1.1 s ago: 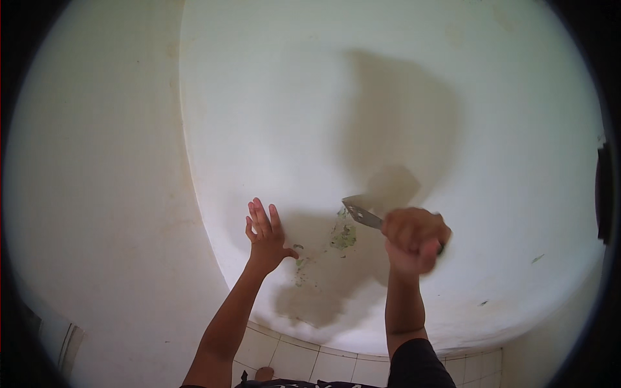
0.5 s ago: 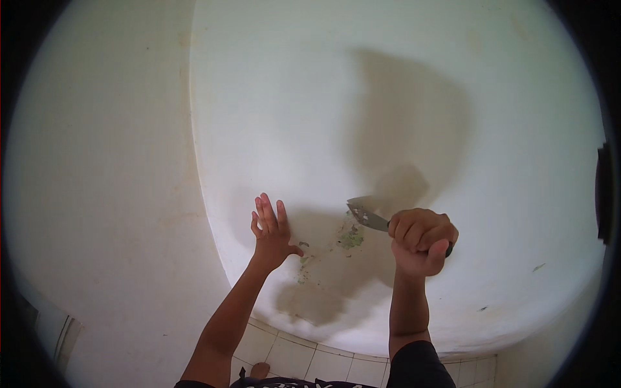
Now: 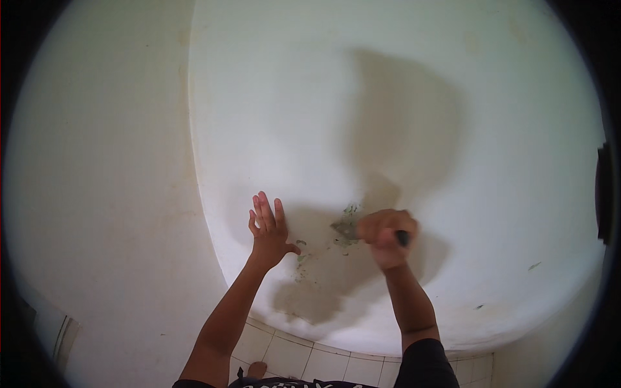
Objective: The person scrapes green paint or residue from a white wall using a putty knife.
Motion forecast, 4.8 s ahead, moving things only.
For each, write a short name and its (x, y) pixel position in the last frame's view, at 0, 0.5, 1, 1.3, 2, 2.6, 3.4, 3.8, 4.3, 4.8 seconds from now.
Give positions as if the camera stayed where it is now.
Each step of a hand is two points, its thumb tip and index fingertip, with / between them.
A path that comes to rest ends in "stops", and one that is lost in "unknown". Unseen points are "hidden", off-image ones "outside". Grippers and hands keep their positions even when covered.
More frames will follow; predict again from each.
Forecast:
metal putty knife with black handle: (359, 230) (365, 244) (376, 225) (360, 240) (372, 239) (364, 240) (357, 238) (352, 249) (364, 243) (364, 244)
right hand: (388, 230)/(386, 238) (404, 249)/(397, 252) (432, 234)/(423, 234) (382, 231)/(388, 242) (372, 246)/(375, 252) (396, 252)/(393, 257) (376, 246)/(381, 252) (359, 250)/(367, 255) (374, 238)/(375, 245) (373, 236)/(378, 247)

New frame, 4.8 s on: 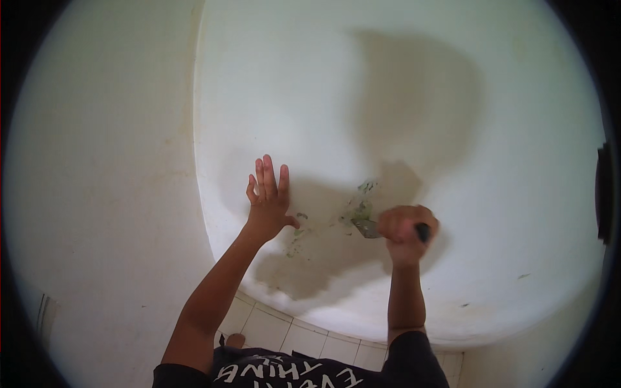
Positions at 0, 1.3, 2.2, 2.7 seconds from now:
metal putty knife with black handle: (378, 229) (362, 229) (378, 224) (389, 218)
right hand: (390, 221)/(391, 233) (386, 225)/(382, 235) (392, 219)/(393, 229) (414, 219)/(415, 232)

